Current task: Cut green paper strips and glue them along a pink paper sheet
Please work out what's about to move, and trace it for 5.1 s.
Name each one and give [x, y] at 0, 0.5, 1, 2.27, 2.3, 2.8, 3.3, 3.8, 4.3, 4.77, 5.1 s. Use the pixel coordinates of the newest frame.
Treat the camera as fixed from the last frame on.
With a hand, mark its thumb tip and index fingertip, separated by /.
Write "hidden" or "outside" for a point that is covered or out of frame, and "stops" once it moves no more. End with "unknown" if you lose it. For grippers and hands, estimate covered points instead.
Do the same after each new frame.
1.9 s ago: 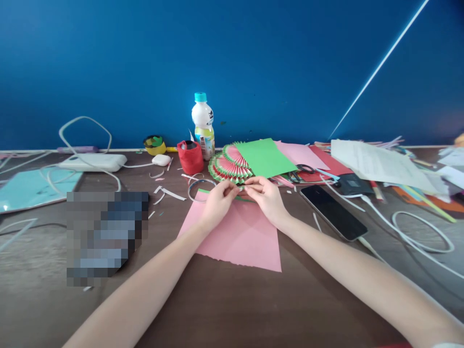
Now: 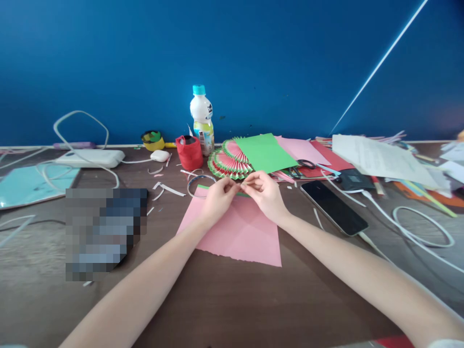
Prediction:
short green paper strip: [239, 184] [239, 184] [240, 185] [240, 180] [240, 180] [239, 182] [239, 183] [234, 178] [239, 179] [248, 187] [249, 191]
white tape backing strip: hidden [242, 184] [241, 186] [241, 179] [241, 179] [240, 182] [240, 183] [250, 177] [257, 176] [323, 226] [323, 226]
left hand: [238, 184]/[236, 192] [236, 184]/[238, 190] [233, 182]/[235, 187] [233, 184]/[235, 187] [233, 184]/[235, 187] [235, 187]/[239, 190] [234, 187]/[239, 190] [227, 183]/[229, 185] [230, 186]/[233, 186] [237, 189]/[241, 192] [242, 192]/[245, 194]
right hand: [242, 186]/[248, 183] [245, 183]/[251, 181] [245, 183]/[251, 180] [248, 182]/[248, 177] [248, 182]/[248, 176] [244, 185]/[241, 187] [246, 184]/[242, 187] [258, 177]/[253, 179] [264, 176]/[255, 177] [255, 172]/[259, 187] [250, 189]/[257, 198]

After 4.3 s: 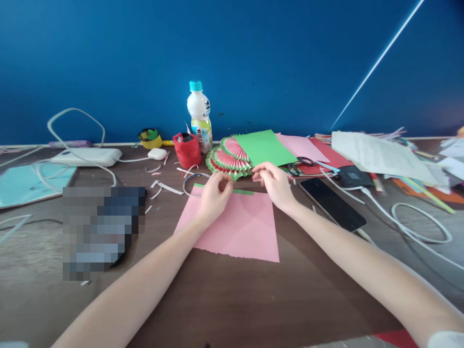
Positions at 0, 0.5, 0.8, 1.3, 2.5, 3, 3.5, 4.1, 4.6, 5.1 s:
short green paper strip: [237, 177] [246, 185] [247, 189] [263, 188] [244, 190] [244, 190] [244, 189] [245, 189] stops
white tape backing strip: [255, 174] [321, 224] [321, 224] [321, 224] hidden hidden hidden hidden hidden hidden
pink sheet with green edge: [231, 221] [231, 221] [231, 221] [227, 222] [221, 220] stops
left hand: [228, 184]/[231, 184] [235, 187]/[239, 190] [240, 190]/[243, 192] [230, 196]/[235, 188] [235, 197]/[240, 193] [235, 196]/[241, 193] [236, 195]/[240, 194] [237, 200]/[241, 195] [238, 198]/[241, 194] [241, 201]/[244, 190]
right hand: [262, 173]/[253, 175] [254, 170]/[257, 184] [248, 186]/[255, 196] [267, 190]/[270, 193] [247, 190]/[252, 195] [246, 190]/[251, 194] [244, 190]/[252, 195] [243, 190]/[255, 195] [251, 185]/[259, 194] [253, 187]/[262, 195]

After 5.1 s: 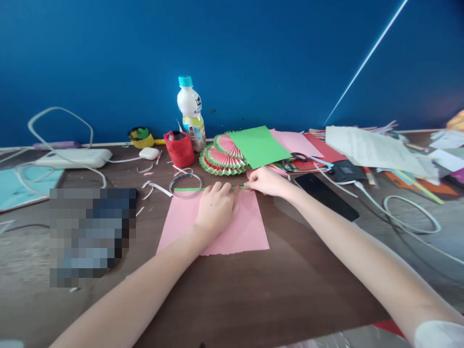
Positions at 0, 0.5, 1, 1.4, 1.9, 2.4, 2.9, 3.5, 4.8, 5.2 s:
right hand: [246, 185]/[255, 192] [246, 185]/[257, 191] [248, 185]/[257, 190] [247, 179]/[254, 185] [245, 183]/[253, 190] [245, 184]/[252, 191] [245, 184]/[252, 191] [244, 186]/[251, 191] [251, 187]/[264, 189] [237, 184]/[255, 189]

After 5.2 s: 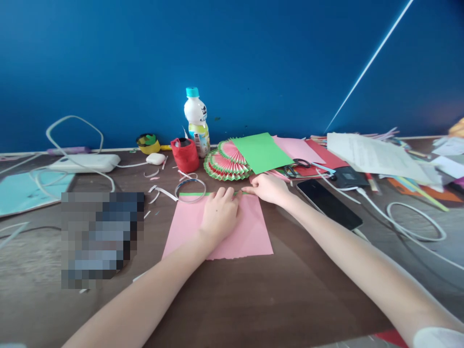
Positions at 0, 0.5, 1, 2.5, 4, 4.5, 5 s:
thin tape roll: [190, 189] [190, 189] [190, 189] [165, 181] hidden [165, 184] [165, 184]
bright green paper sheet: [262, 153] [262, 153] [262, 153] [262, 153] [275, 137] [270, 133] [288, 118]
plain pink paper sheet: [297, 151] [297, 151] [297, 151] [297, 151] [285, 149] [308, 152] [281, 146]
left hand: [237, 205]/[240, 193] [234, 203]/[240, 193] [229, 199]/[228, 186] [198, 196]/[195, 196] unknown
right hand: [241, 189]/[259, 194] [242, 189]/[260, 192] [251, 194]/[269, 192] [254, 185]/[252, 187] [302, 146]/[298, 135] [293, 153]/[275, 148] [296, 149]/[287, 142]

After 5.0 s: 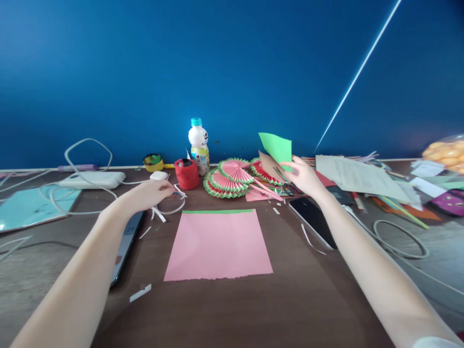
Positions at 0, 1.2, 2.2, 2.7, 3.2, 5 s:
bright green paper sheet: [276, 148] [279, 171] [279, 171] [279, 167] [278, 163] [297, 154]
plain pink paper sheet: [274, 168] [300, 171] hidden hidden [302, 173] [289, 169]
pale green paper sheet: hidden hidden [305, 138] [240, 187] [176, 140] [190, 162]
right hand: [287, 171]/[279, 165] [286, 196]/[285, 193] [347, 129]/[348, 130] [267, 161]/[264, 159] [270, 176]/[265, 174] [309, 176]/[311, 173]

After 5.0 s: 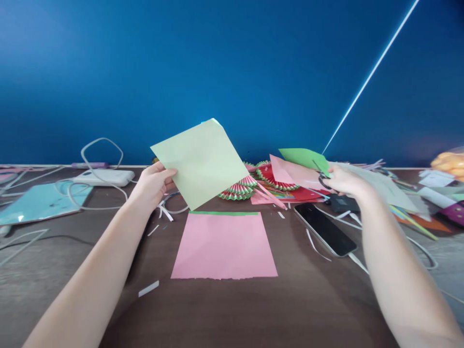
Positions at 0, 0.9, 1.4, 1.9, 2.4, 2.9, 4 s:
bright green paper sheet: [304, 159] [293, 175] [311, 180] stops
plain pink paper sheet: [296, 174] [290, 183] stops
pale green paper sheet: [201, 163] [202, 165] [200, 161] [206, 161] [207, 161] [207, 160] [212, 165]
black-handled scissors: [323, 177] [301, 167] [283, 176] [262, 187] stops
left hand: [179, 173]/[180, 163] [180, 173]/[183, 164] [179, 172]/[181, 163] [183, 173]/[185, 163] [183, 173]/[185, 164] [185, 173]/[186, 163] [191, 178]/[192, 166]
right hand: [315, 181]/[318, 178] [293, 173]/[294, 168] [279, 182]/[279, 184] [252, 199]/[257, 196] stops

